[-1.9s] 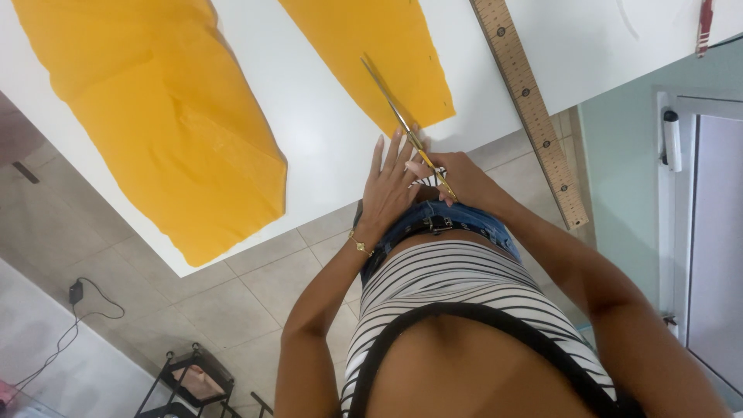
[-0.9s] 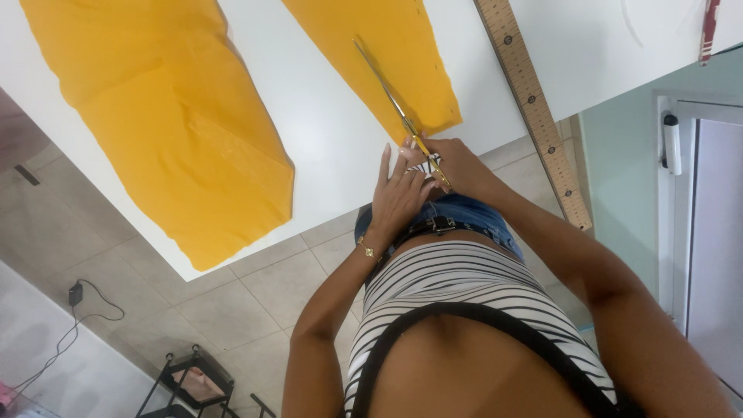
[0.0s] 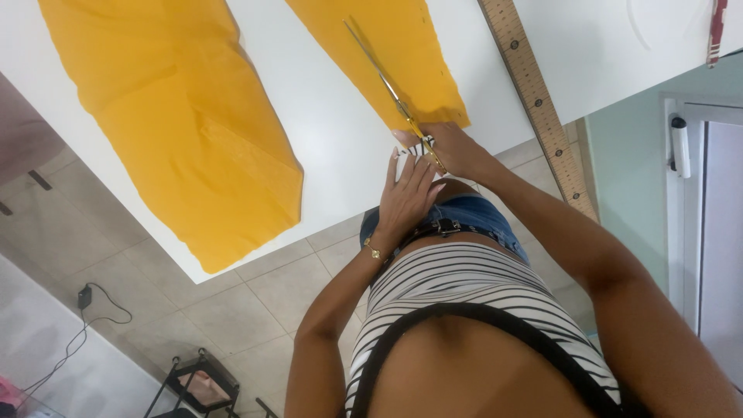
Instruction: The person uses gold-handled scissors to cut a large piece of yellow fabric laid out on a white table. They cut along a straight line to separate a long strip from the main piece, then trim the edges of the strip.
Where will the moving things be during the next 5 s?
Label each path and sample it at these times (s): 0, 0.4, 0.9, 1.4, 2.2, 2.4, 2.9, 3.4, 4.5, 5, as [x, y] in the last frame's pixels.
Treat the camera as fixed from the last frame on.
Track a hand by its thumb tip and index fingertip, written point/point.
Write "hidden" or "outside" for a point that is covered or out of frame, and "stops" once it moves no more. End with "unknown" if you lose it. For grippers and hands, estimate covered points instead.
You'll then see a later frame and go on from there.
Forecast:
gold-handled scissors: [403, 108] [400, 100] [395, 91] [396, 91] [400, 101] [403, 107] [401, 99] [397, 95] [386, 78] [385, 71]
long yellow fabric piece: [381, 49] [383, 49] [384, 50] [375, 34] [373, 27] [374, 33] [380, 38] [383, 38] [394, 43] [397, 42]
left hand: [445, 183]/[436, 163] [446, 184]/[439, 161] [448, 187]/[446, 156] [452, 194]/[459, 166] [450, 192]/[463, 176] [434, 176]/[441, 166] [438, 186]/[448, 168] [443, 186]/[460, 166] [444, 184]/[465, 168] [442, 182]/[470, 170]
right hand: [428, 154]/[409, 146] [418, 148]/[406, 141] [416, 141]/[408, 137] [432, 137]/[405, 130] [431, 154]/[412, 144] [434, 163]/[415, 147] [422, 150]/[406, 141] [411, 145]/[408, 138] [418, 120]/[396, 126] [415, 110]/[398, 117]

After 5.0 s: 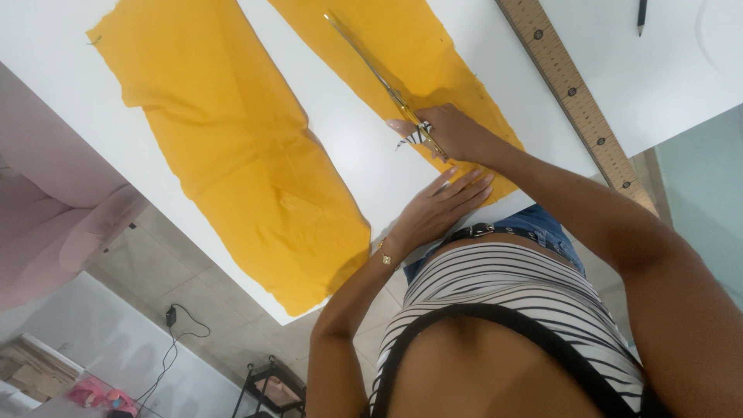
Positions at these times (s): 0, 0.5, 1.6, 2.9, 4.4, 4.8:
gold-handled scissors: [397, 100] [391, 88] [378, 70] [358, 36] [330, 14] [329, 8]
left hand: [467, 201]/[495, 190] [462, 201]/[498, 192] [441, 169]/[463, 154] [439, 163]/[469, 149] [447, 166]/[473, 151] [450, 166]/[476, 150]
right hand: [431, 134]/[415, 143] [420, 129]/[416, 132] [405, 113]/[404, 119] [364, 70]/[398, 85] [323, 44]/[376, 64] [319, 37]/[381, 49]

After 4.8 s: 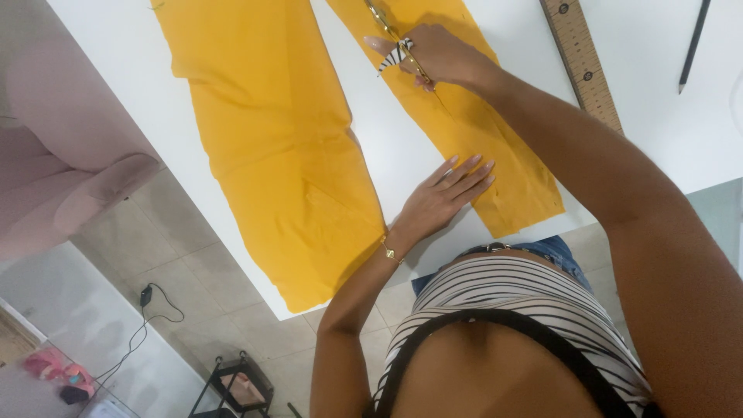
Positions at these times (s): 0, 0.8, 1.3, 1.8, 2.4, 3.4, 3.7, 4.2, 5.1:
gold-handled scissors: [380, 17] [374, 40] [389, 58] [390, 60] [383, 43] [372, 16] [371, 14] outside outside
long yellow fabric piece: [453, 91] [444, 111] [447, 110] [448, 99] [439, 99] [441, 100] [441, 101] [447, 103] [451, 103]
left hand: [464, 187]/[492, 175] [305, 36]/[274, 8] outside outside outside outside outside outside outside
right hand: [364, 43]/[421, 65] [367, 66]/[411, 93] [399, 95]/[419, 111] [395, 100]/[415, 107] [381, 88]/[400, 91] [371, 67]/[394, 74] [374, 63]/[394, 69] [364, 47]/[389, 56] [356, 25]/[376, 44]

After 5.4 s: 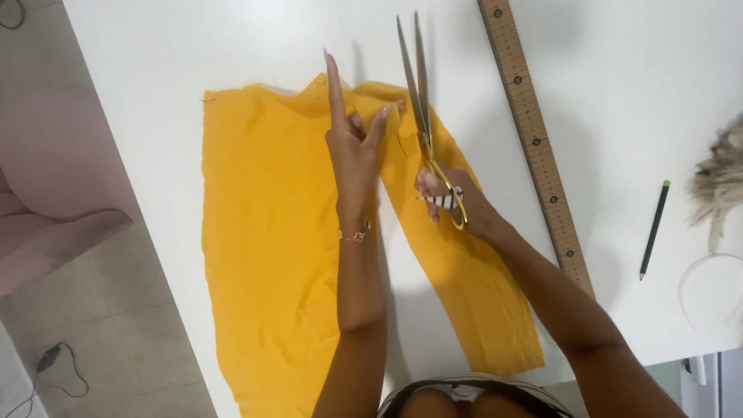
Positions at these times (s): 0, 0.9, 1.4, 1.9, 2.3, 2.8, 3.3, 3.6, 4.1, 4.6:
gold-handled scissors: [425, 144] [507, 257] [537, 309] [503, 302] [517, 313] [521, 309] [525, 287] [436, 198] [403, 98] [399, 110]
long yellow fabric piece: [461, 226] [455, 202] [473, 201] [470, 177] [476, 180] [483, 181] stops
wide yellow fabric piece: [287, 250] [287, 250] [287, 250] [287, 250] [287, 250] [320, 225] [294, 217] [302, 220] [301, 219] [306, 213]
left hand: [388, 106]/[328, 59] [339, 127]/[311, 98] [409, 122]/[413, 89] [423, 59]/[406, 66] [416, 51]/[412, 22] [422, 7]/[446, 17] [336, 12]/outside [324, 32]/[332, 38] [333, 52]/[335, 52] [364, 16]/[365, 30]
right hand: [424, 176]/[426, 198] [486, 273]/[489, 247] [519, 324]/[514, 306] [497, 323]/[502, 295] [510, 331]/[515, 310] [512, 328]/[518, 308] [504, 316]/[517, 300] [434, 223]/[426, 234] [398, 114]/[394, 140] [404, 110]/[386, 154]

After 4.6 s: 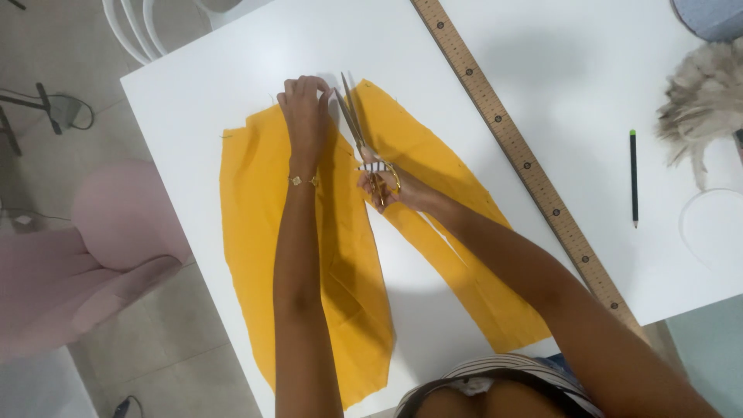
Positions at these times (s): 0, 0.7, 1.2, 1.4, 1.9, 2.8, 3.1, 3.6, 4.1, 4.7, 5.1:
gold-handled scissors: [363, 150] [460, 185] [539, 295] [536, 316] [528, 313] [564, 325] [566, 321] [575, 333] [565, 339] [519, 304] [520, 301]
long yellow fabric piece: [447, 186] [446, 189] [458, 214] [462, 208] [456, 190] [493, 238] stops
thin yellow fabric strip: [416, 232] [416, 232] [416, 232] [416, 232] [416, 232] [430, 247] [443, 274] [447, 280] [442, 263] stops
wide yellow fabric piece: [302, 244] [307, 265] stops
left hand: [326, 86]/[330, 95] [365, 104]/[346, 94] [361, 82]/[363, 53] [388, 121]/[388, 110] [360, 126]/[390, 103] [463, 303]/[460, 274] [486, 305]/[475, 281] [490, 307]/[486, 290] [493, 294]/[495, 274] stops
right hand: [365, 150]/[362, 186] [452, 209]/[457, 215] [520, 320]/[525, 321] [515, 340]/[517, 325] [513, 337]/[520, 320] [549, 352]/[552, 327] [567, 359]/[563, 338] [584, 362]/[581, 359] [569, 365]/[568, 363] [517, 329]/[516, 328] [519, 331]/[523, 334]

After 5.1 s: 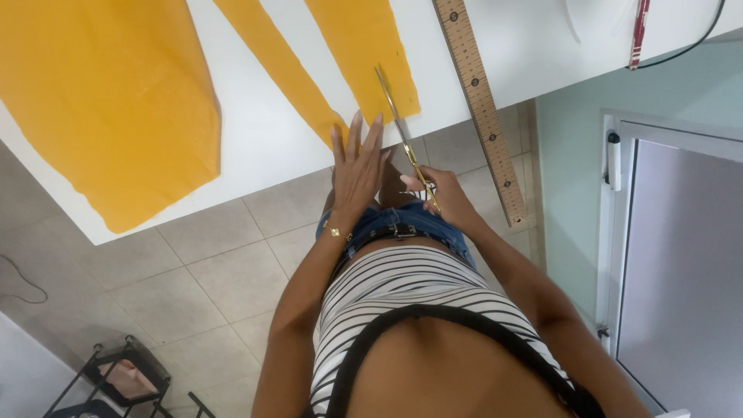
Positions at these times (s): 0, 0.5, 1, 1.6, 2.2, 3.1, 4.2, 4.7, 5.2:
gold-handled scissors: [410, 152] [410, 146] [414, 145] [413, 142] [415, 140] [416, 149] [409, 138] [404, 129] [405, 126]
left hand: [386, 147]/[386, 123] [389, 147]/[386, 123] [389, 145]/[389, 121] [389, 148]/[391, 124] [396, 154]/[404, 132] [414, 159]/[416, 127] [415, 157]/[424, 126] stops
right hand: [403, 183]/[409, 187] [403, 193]/[409, 178] [407, 173]/[415, 180] [409, 173]/[417, 182] [418, 174]/[419, 177] [429, 196]/[422, 188] [415, 186]/[414, 177] [421, 178]/[408, 158] [417, 180]/[407, 157]

